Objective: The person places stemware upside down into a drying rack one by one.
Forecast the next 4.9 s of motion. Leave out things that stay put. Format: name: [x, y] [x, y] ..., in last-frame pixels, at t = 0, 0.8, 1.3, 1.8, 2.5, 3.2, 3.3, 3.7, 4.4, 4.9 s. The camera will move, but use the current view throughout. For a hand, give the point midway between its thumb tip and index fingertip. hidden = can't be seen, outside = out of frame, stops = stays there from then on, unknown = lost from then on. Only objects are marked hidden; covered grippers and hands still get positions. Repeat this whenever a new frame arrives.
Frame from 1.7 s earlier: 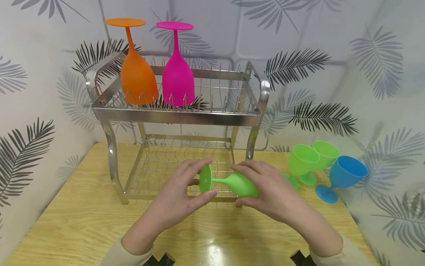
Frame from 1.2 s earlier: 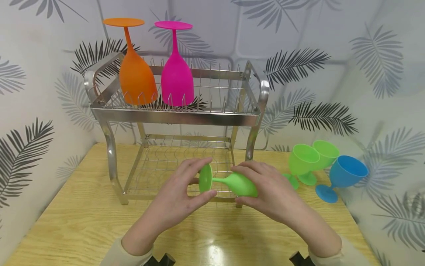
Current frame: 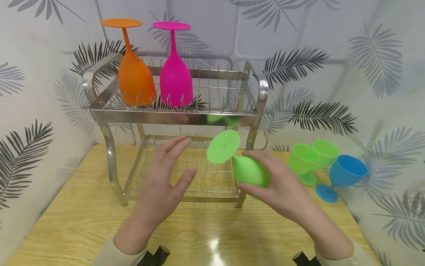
light green plastic goblet: [246, 168] [253, 152] [255, 137] [256, 118] [256, 93] [253, 70] [252, 66] [248, 57] [232, 56] [229, 54]
left hand: [196, 151] [174, 130] [173, 118] [176, 114] [173, 110] [168, 109] stops
right hand: [239, 168] [245, 149] [249, 134] [250, 115] [249, 93] [246, 69] [245, 66] [242, 55] [228, 55] [225, 54]

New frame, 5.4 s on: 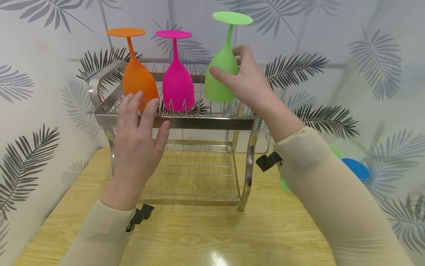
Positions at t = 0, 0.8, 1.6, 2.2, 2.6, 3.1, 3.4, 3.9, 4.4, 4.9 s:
light green plastic goblet: [223, 66] [222, 75] [222, 79] stops
right hand: [221, 66] [219, 74] [220, 77] [219, 79] [219, 79] [219, 76] [221, 72] [223, 70] [229, 71] [235, 75]

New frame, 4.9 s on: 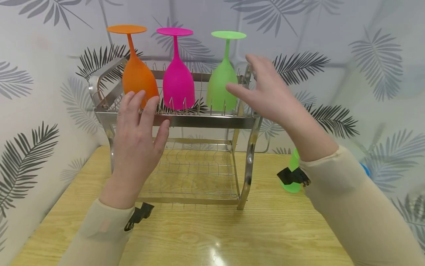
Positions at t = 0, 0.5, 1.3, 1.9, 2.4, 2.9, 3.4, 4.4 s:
left hand: [167, 111] [167, 111] [172, 113] [182, 124] [197, 138] [209, 151] [218, 159] [228, 171]
right hand: [236, 73] [247, 80] [268, 98] [283, 112] [289, 122] [294, 135] [301, 147] [308, 159]

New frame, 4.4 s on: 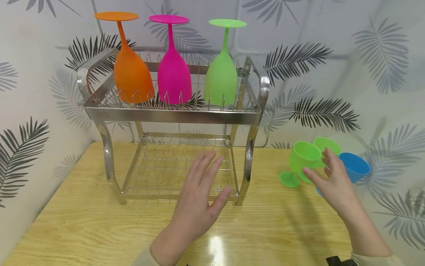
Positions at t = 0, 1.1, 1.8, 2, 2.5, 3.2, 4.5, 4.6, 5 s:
right hand: [308, 155] [307, 153] [306, 153] [306, 152] [304, 151] [297, 147] [299, 148] [300, 148] [303, 149]

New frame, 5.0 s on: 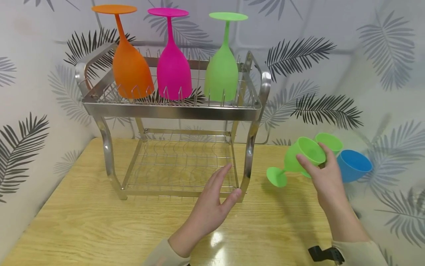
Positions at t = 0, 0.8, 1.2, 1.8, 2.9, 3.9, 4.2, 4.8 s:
light green plastic goblet: [299, 158] [303, 164] [304, 166] [299, 168] [280, 166] [271, 167] [268, 167] [256, 172]
left hand: [236, 173] [238, 173] [241, 175] [243, 176] [238, 172] [232, 170] [228, 169] [220, 167]
right hand: [304, 146] [312, 152] [314, 154] [310, 153] [295, 151] [285, 154] [286, 155] [279, 160]

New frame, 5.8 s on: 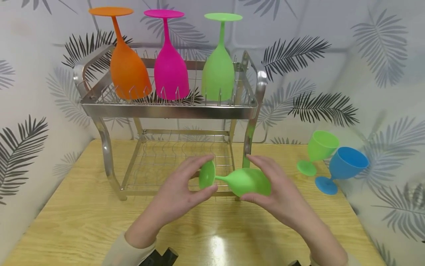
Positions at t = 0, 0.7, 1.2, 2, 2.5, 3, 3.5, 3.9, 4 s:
light green plastic goblet: [242, 182] [230, 186] [225, 190] [219, 190] [215, 187] [210, 183] [205, 175] [196, 169] [194, 167]
left hand: [217, 169] [215, 171] [213, 172] [209, 172] [200, 166] [184, 163] [166, 161] [152, 163] [148, 163]
right hand: [243, 174] [226, 181] [222, 187] [216, 188] [211, 184] [205, 178] [201, 170] [193, 164] [191, 163]

